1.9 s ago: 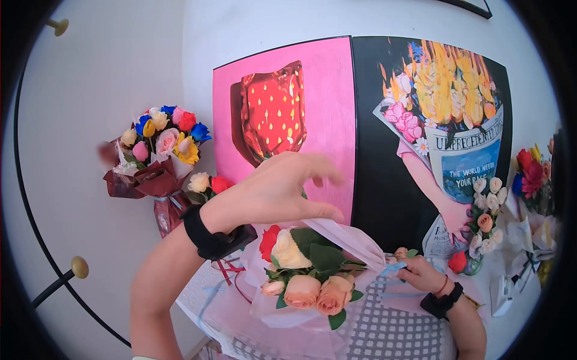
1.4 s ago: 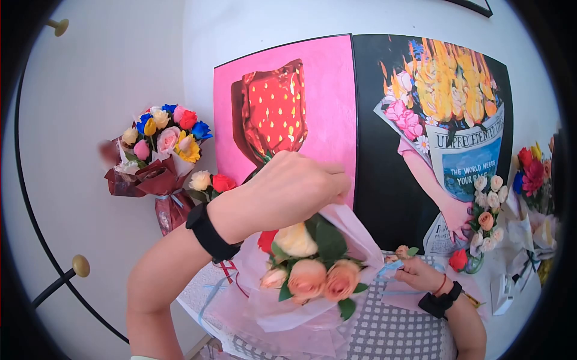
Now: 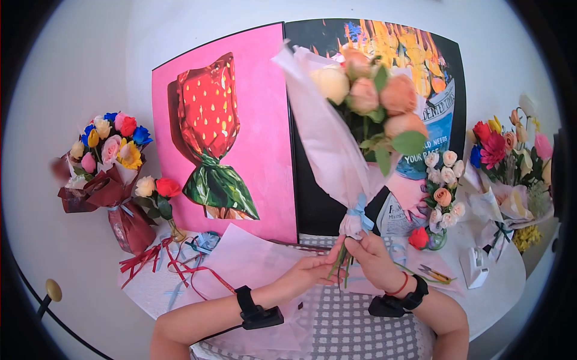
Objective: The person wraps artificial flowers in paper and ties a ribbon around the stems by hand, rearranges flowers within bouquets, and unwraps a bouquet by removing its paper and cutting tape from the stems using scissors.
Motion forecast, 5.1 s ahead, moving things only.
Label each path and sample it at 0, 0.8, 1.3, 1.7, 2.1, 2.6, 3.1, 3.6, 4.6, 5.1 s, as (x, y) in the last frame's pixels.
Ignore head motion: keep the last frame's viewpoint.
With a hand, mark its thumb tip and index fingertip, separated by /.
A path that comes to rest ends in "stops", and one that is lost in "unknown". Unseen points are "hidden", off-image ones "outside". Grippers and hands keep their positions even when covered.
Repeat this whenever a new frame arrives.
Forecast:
peach rose bouquet in pale pink paper: (356, 139) (353, 141) (344, 136) (361, 140) (310, 166) (273, 251) (277, 267) (287, 272) stops
left hand: (335, 268)/(345, 265) (343, 284)/(350, 278) (339, 284)/(347, 280) (337, 282)/(343, 276) (302, 276)/(307, 267) (255, 294)/(258, 298) (230, 277)/(233, 267) (120, 211)/(112, 210) (119, 201)/(109, 196) unknown
right hand: (346, 241)/(336, 242) (353, 236)/(345, 237) (354, 236)/(346, 239) (356, 231)/(348, 237) (338, 254)/(331, 264) (319, 299)/(316, 308) (319, 307)/(332, 313) (342, 287)/(341, 284) (336, 271)/(336, 269) (228, 180)/(229, 151)

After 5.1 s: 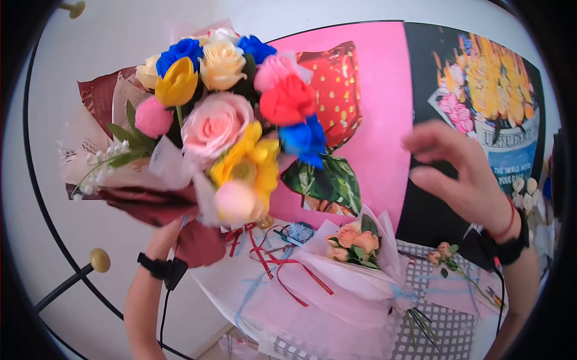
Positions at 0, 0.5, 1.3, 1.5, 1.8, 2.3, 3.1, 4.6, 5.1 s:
peach rose bouquet in pale pink paper: (370, 265) (370, 265) (370, 265) (370, 265) (370, 265) (370, 265) (370, 265) (486, 88) hidden
small blue, cream and pink rose bouquet: hidden hidden hidden (444, 224) (420, 222) (470, 164) (496, 263) (523, 251) (523, 251)
right hand: (418, 177)/(414, 147) (436, 184)/(425, 170) (474, 213)/(431, 204) (467, 197)/(424, 194) (432, 193)/(407, 205) (497, 124)/(476, 123) (525, 240)/(516, 236) (524, 184)/(515, 153) unknown

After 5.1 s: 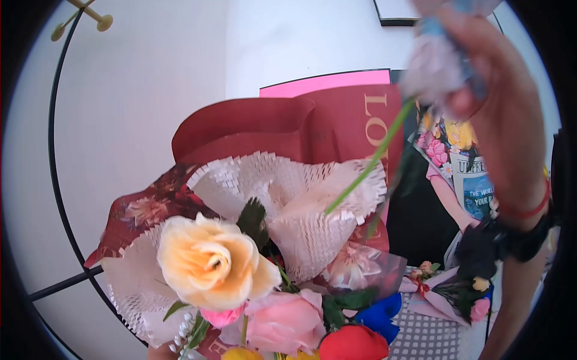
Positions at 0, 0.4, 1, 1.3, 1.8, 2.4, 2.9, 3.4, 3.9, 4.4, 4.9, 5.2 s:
peach rose bouquet in pale pink paper: (446, 31) (351, 78) (362, 90) (414, 104) (313, 100) (303, 94) (351, 81) (393, 95) (396, 105) (303, 81) (297, 103) (303, 99)
right hand: (471, 42)/(442, 29) (321, 170)/(336, 108) (317, 173)/(331, 127) (350, 158)/(353, 139) (296, 176)/(331, 126) (283, 183)/(302, 167) (304, 171)/(306, 168) (330, 178)/(334, 160) (343, 185)/(344, 167) (299, 175)/(293, 167) (296, 205)/(296, 156) (304, 193)/(305, 145)

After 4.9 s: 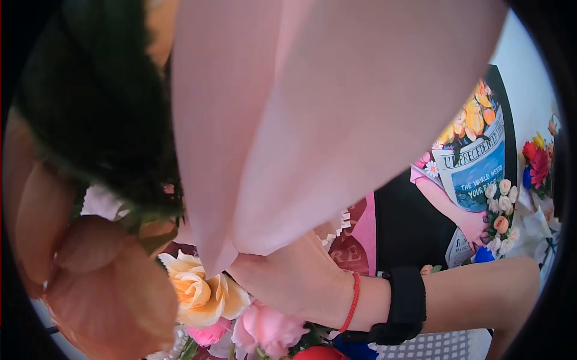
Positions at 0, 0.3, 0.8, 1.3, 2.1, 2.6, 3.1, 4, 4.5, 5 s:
peach rose bouquet in pale pink paper: (189, 171) (187, 169) (264, 148) (253, 123) (289, 124) (313, 105) (336, 95) (299, 115) (349, 132) (408, 183)
right hand: (230, 250)/(228, 204) (234, 240)/(232, 194) (262, 230)/(259, 205) (272, 174)/(272, 162) (301, 158)/(300, 145) (326, 136)/(321, 127) (343, 124)/(337, 110) (313, 153)/(307, 136) (363, 150)/(354, 148) (396, 225)/(390, 206)

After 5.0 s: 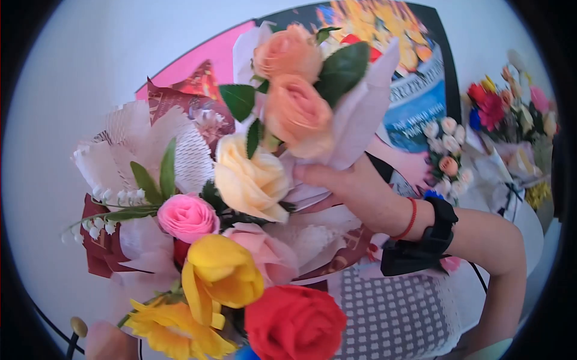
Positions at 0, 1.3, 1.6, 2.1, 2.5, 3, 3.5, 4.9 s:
peach rose bouquet in pale pink paper: (316, 112) (392, 207) (386, 205) (388, 201) (387, 199) (388, 201) (389, 204) (344, 206)
large mixed bouquet in burgundy paper: hidden hidden (303, 268) (303, 268) (303, 268) (303, 268) (303, 268) (264, 283)
right hand: (307, 169)/(297, 146) (376, 249)/(373, 242) (375, 243)/(373, 238) (374, 234)/(371, 227) (373, 231)/(370, 228) (373, 236)/(371, 229) (373, 243)/(370, 230) (334, 262)/(326, 253)

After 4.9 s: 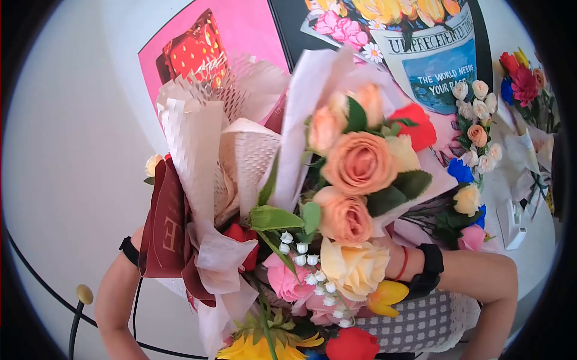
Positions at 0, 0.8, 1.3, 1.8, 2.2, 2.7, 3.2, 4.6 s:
peach rose bouquet in pale pink paper: (352, 166) (122, 29) (119, 37) (76, 101) (75, 111) (94, 81) (133, 47) (111, 54)
large mixed bouquet in burgundy paper: (261, 247) (186, 166) (171, 148) (147, 162) (135, 169) (157, 165) (175, 143) (133, 143)
left hand: (203, 256)/(202, 228) (178, 242)/(177, 225) (192, 242)/(192, 230) (186, 230)/(193, 221) (184, 222)/(185, 211) (206, 231)/(206, 218) (102, 282)/(109, 283) (118, 124)/(121, 116)
right hand: (333, 236)/(324, 223) (123, 64)/(128, 63) (146, 32)/(139, 16) (163, 38)/(162, 18) (221, 139)/(229, 112) (201, 237)/(203, 203) (219, 215)/(223, 189) (211, 214)/(216, 191)

